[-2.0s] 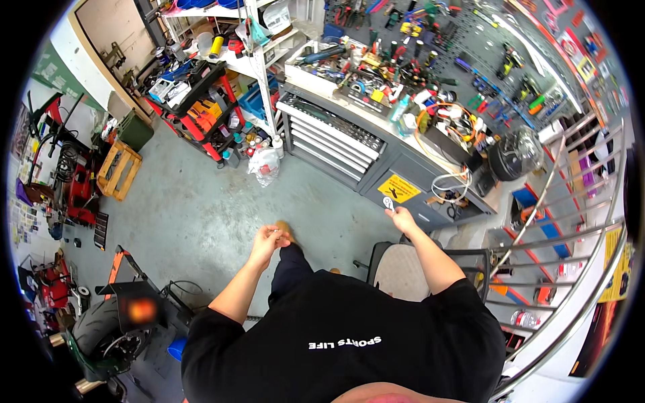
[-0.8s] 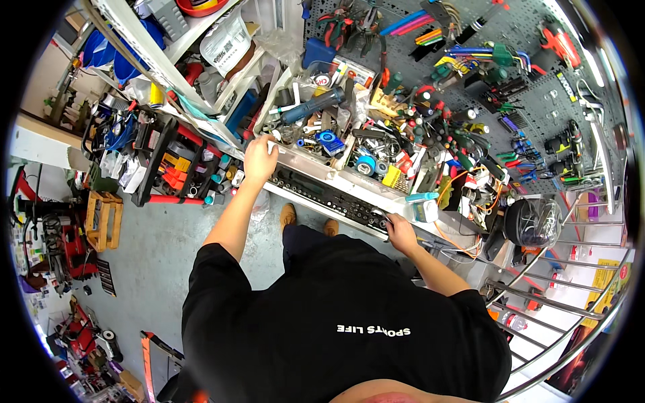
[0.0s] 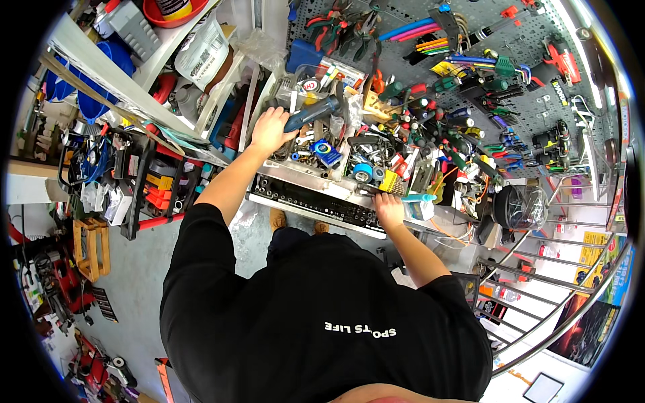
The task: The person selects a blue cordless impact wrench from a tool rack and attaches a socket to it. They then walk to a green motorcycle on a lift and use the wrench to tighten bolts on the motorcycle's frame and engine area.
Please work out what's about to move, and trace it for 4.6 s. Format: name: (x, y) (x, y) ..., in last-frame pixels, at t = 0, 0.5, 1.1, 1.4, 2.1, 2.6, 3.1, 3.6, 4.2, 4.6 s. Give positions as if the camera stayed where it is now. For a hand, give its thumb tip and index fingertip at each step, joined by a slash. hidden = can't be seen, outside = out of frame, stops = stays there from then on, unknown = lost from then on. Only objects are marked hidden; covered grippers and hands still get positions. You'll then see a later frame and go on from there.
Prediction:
blue cordless ratchet wrench: (306, 116) (316, 126) (332, 210) (340, 254) outside outside outside outside outside outside
left hand: (294, 131)/(286, 119) (295, 140)/(295, 116) (305, 206)/(324, 190) (268, 292)/(243, 275) outside outside outside outside outside outside
right hand: (376, 201)/(380, 202) (376, 195)/(382, 195) (338, 244)/(323, 218) (362, 279)/(330, 264) (329, 400)/outside outside outside (307, 402)/outside outside outside

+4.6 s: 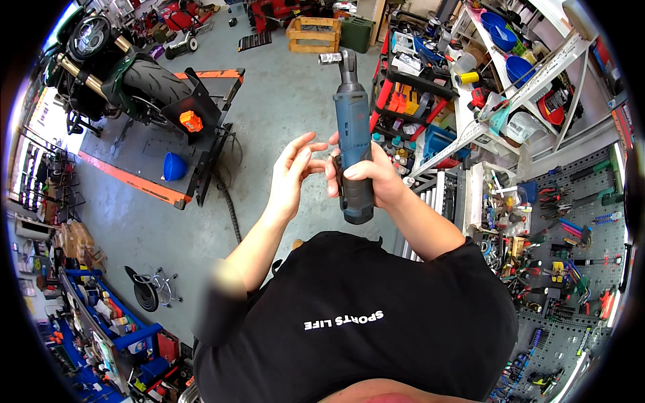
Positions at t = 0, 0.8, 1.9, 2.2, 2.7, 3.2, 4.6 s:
blue cordless ratchet wrench: (354, 136) (359, 124) (357, 130) (362, 126) (365, 126) (365, 117) (302, 116)
chrome socket: (329, 58) (339, 48) (335, 49) (339, 40) (339, 37) (342, 27) (309, 29)
left hand: (306, 150)/(312, 134) (321, 160)/(328, 149) (328, 157)/(335, 132) (346, 166)/(339, 131) (358, 170)/(349, 130) (343, 158)/(342, 124) (290, 104)/(321, 94)
right hand: (352, 172)/(331, 141) (353, 155)/(337, 125) (357, 169)/(330, 131) (368, 164)/(335, 128) (380, 166)/(341, 145) (350, 159)/(344, 120) (308, 195)/(357, 104)

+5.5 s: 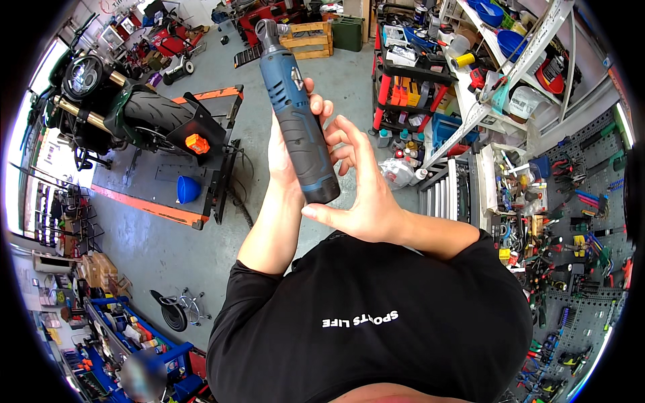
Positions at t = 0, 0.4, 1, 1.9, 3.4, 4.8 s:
blue cordless ratchet wrench: (295, 113) (323, 111) (342, 114) (338, 124) (348, 134) (353, 134)
chrome socket: (282, 28) (269, 42) (296, 25) (288, 42) (316, 48) (316, 45)
left hand: (279, 101)/(311, 82) (314, 113)/(314, 99) (320, 135)/(320, 99) (321, 132)/(335, 99) (325, 170)/(353, 118) (346, 159)/(348, 114)
right hand: (312, 210)/(341, 117) (325, 174)/(328, 127) (363, 177)/(321, 139) (368, 187)/(321, 164) (356, 199)/(325, 174) (382, 198)/(338, 191)

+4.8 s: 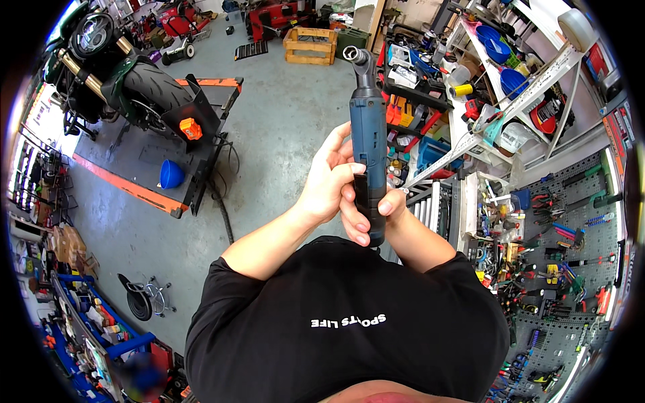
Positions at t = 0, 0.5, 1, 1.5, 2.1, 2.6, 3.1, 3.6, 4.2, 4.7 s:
blue cordless ratchet wrench: (369, 144) (373, 147) (366, 143) (345, 145) (342, 143) (335, 150) (345, 133) (357, 122) (354, 123) (352, 123)
chrome socket: (352, 53) (354, 56) (330, 52) (288, 70) (293, 64) (284, 74) (301, 49) (337, 46) (330, 48) (324, 47)
left hand: (359, 166)/(363, 124) (367, 174)/(365, 126) (357, 173)/(378, 132) (327, 165)/(324, 131) (316, 158)/(320, 146) (312, 169)/(311, 163) (313, 146)/(315, 149) (323, 156)/(328, 164) (325, 152)/(330, 161) (323, 148)/(326, 125)
right hand: (388, 207)/(347, 195) (401, 213)/(364, 208) (380, 222)/(342, 203) (346, 212)/(337, 182) (355, 205)/(324, 183) (357, 219)/(318, 196) (362, 198)/(321, 165) (352, 170)/(334, 147) (345, 185)/(331, 150) (336, 180)/(329, 151)

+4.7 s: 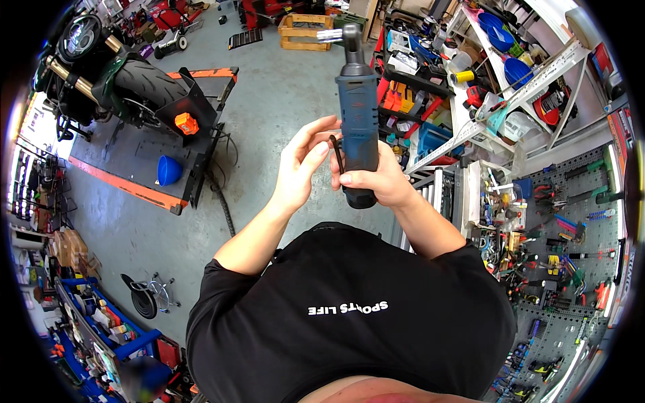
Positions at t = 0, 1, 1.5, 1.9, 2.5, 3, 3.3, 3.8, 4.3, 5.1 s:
blue cordless ratchet wrench: (359, 118) (333, 100) (349, 88) (351, 87) (342, 91) (336, 91) (336, 90) (329, 91) (321, 92) (325, 88)
chrome socket: (328, 36) hidden hidden hidden outside outside outside outside outside outside
left hand: (329, 145)/(331, 119) (299, 75)/(357, 65) (321, 58)/(366, 60) (311, 55)/(373, 40) (297, 53)/(391, 43) (298, 87)/(398, 42) (305, 96)/(414, 45) (303, 101)/(411, 51) (286, 111)/(402, 54) (293, 99)/(399, 53)
right hand: (343, 178)/(335, 147) (368, 192)/(380, 115) (366, 163)/(385, 97) (340, 180)/(393, 121) (341, 183)/(370, 150) (334, 199)/(367, 182) (329, 202)/(359, 192) (328, 198)/(356, 191) (326, 198)/(346, 194) (324, 217)/(342, 185)

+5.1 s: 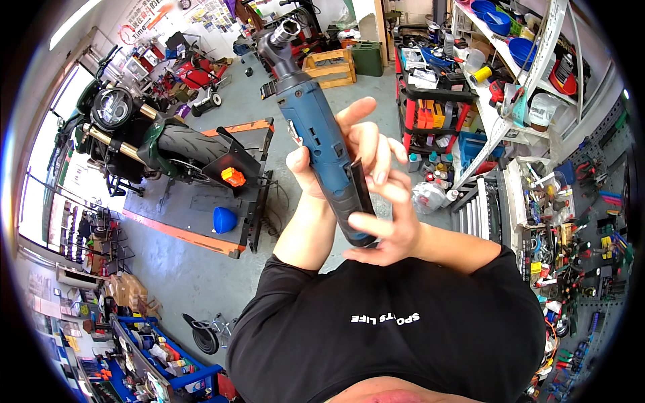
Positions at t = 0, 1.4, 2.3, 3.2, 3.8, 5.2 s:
blue cordless ratchet wrench: (319, 138) (346, 109) (403, 101) (408, 111) (404, 99) (518, 53)
chrome socket: (286, 30) (307, 18) outside (358, 24) (343, 19) hidden
left hand: (290, 155)/(367, 90) (325, 104)/(352, 76) (417, 154)/(364, 69) (367, 79)/(335, 36) (323, 58)/(315, 46) (338, 268)/(335, 270)
right hand: (349, 245)/(353, 216) (364, 190)/(385, 123) (410, 200)/(378, 173) (392, 172)/(405, 152) (432, 146)/(451, 118) (519, 149)/(467, 106)

